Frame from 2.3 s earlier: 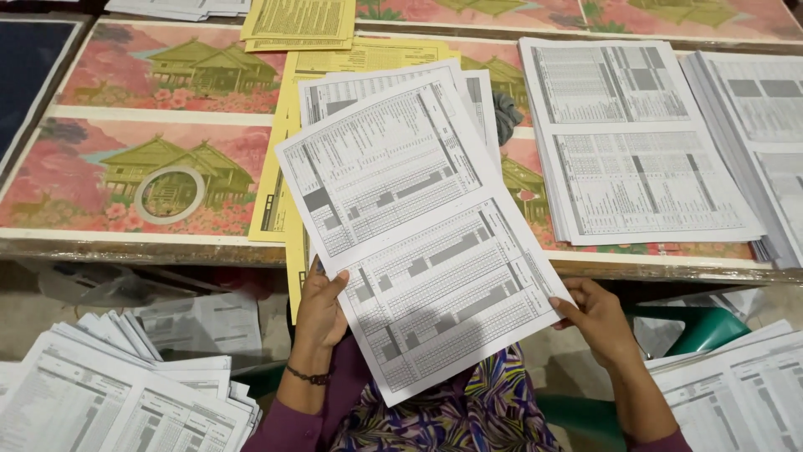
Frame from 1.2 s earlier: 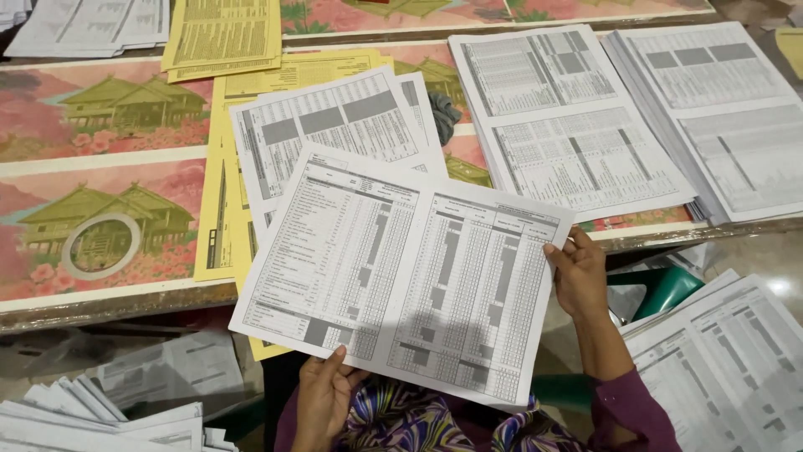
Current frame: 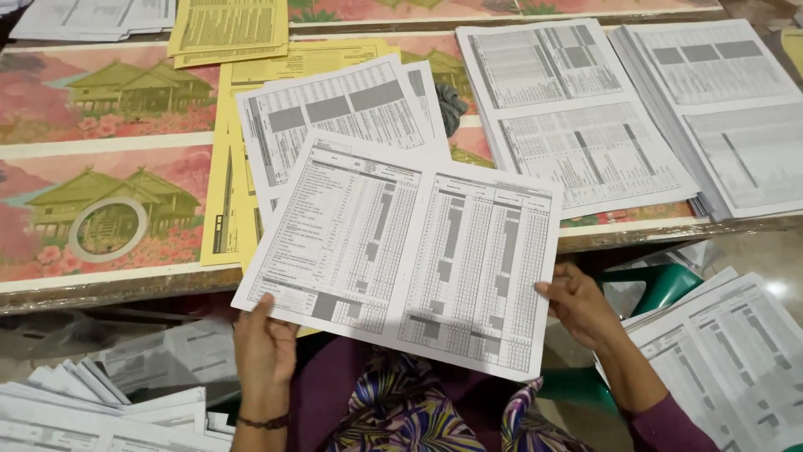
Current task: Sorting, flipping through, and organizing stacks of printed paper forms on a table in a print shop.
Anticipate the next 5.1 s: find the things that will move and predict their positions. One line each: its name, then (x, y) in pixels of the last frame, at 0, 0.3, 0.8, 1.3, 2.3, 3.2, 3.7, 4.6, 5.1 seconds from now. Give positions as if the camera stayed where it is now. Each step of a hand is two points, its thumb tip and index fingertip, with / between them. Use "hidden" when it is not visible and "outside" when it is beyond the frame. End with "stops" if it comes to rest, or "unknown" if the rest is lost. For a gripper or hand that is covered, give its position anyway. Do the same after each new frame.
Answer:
form booklet with yellow cover and white pages: (404, 251) (416, 246) (461, 210) (414, 185) (403, 175) (391, 184) (390, 185) (396, 183) (397, 190)
left hand: (270, 295)/(269, 279) (255, 274)/(255, 261) (334, 278)/(303, 249) (336, 256)/(318, 220) (358, 218)/(350, 224) (341, 229)/(328, 232) (343, 232)/(329, 234) (382, 226)/(347, 201) (377, 223)/(355, 190)
right hand: (540, 286)/(545, 279) (533, 311)/(524, 305) (626, 211)/(622, 193) (375, 248)/(373, 243) (415, 237)/(413, 200) (410, 237)/(408, 197) (408, 238)/(409, 196) (408, 241)/(421, 190) (405, 208)/(431, 157)

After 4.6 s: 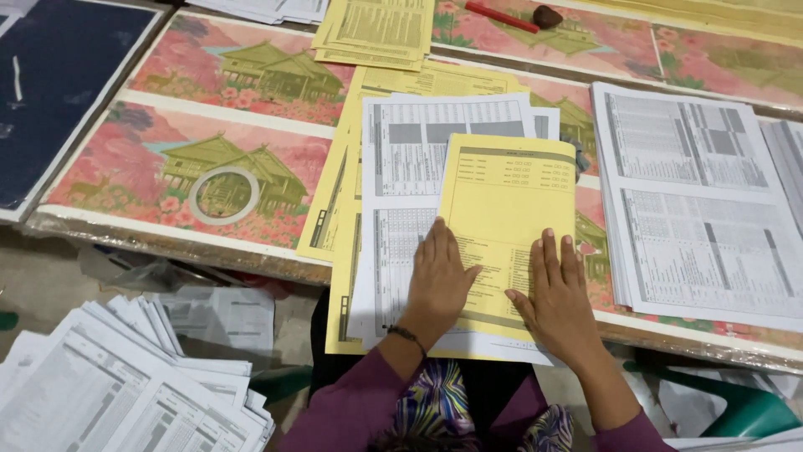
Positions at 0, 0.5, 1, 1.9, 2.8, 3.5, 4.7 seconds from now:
form booklet with yellow cover and white pages: (508, 229) (506, 235) (507, 236) (504, 226) (512, 272) (476, 339) (554, 312)
left hand: (482, 267)/(450, 231) (479, 264)/(466, 225) (476, 264)/(467, 224) (489, 305)/(526, 275) (388, 306)/(400, 279) (407, 316)/(412, 281) (477, 271)/(496, 276)
right hand: (505, 291)/(532, 243) (508, 255)/(547, 210) (522, 187)/(565, 154) (544, 278)/(536, 254) (591, 298)/(593, 270) (550, 324)/(587, 350) (610, 317)/(604, 300)

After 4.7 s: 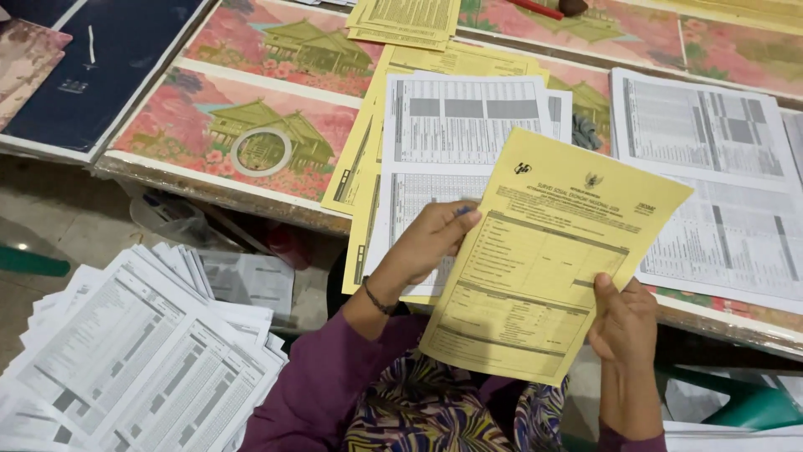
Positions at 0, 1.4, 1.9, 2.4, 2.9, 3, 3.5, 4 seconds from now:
form booklet with yellow cover and white pages: (550, 257) (609, 273) (632, 249) (717, 291) outside outside outside outside
left hand: (480, 210)/(498, 219) (554, 314)/(530, 313) (528, 319)/(524, 303) (638, 300)/(622, 297) (720, 331)/(688, 335) (720, 339)/(692, 338) (710, 342)/(696, 336) (438, 237)/(447, 238)
right hand: (603, 269)/(600, 256) (605, 275)/(595, 266) (643, 279)/(640, 247) (743, 326)/(746, 300) outside outside outside outside

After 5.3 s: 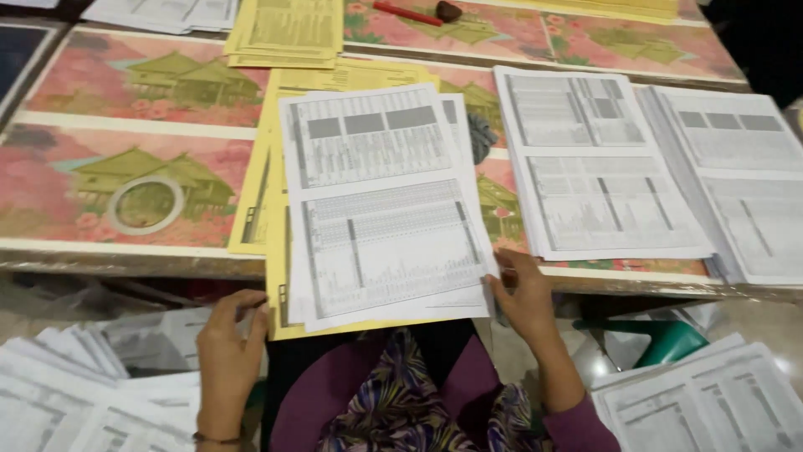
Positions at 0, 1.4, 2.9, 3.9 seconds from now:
set of white forms with yellow backing sheet: (383, 201) (371, 198) (314, 220) (309, 203)
white printed sheet with gray table columns: (82, 414) (82, 414) (82, 414) outside
left hand: (262, 308)/(261, 296) (288, 323)/(279, 296) (210, 335)/(194, 314) (81, 434)/(86, 424)
right hand: (490, 277)/(501, 251) (382, 327)/(380, 273) (347, 325)/(324, 303) (306, 332)/(292, 268)

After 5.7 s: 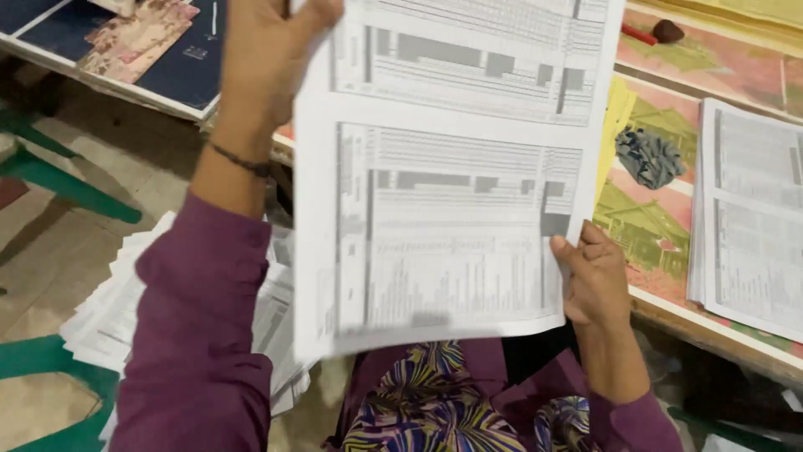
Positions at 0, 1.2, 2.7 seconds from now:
set of white forms with yellow backing sheet: hidden (500, 180) (562, 60)
white printed sheet with gray table columns: (454, 132) (508, 149) outside
left hand: outside (431, 154)/(420, 147) (475, 80)/(460, 92)
right hand: (553, 240)/(555, 215) (568, 219)/(583, 210) (665, 161)/(669, 154)

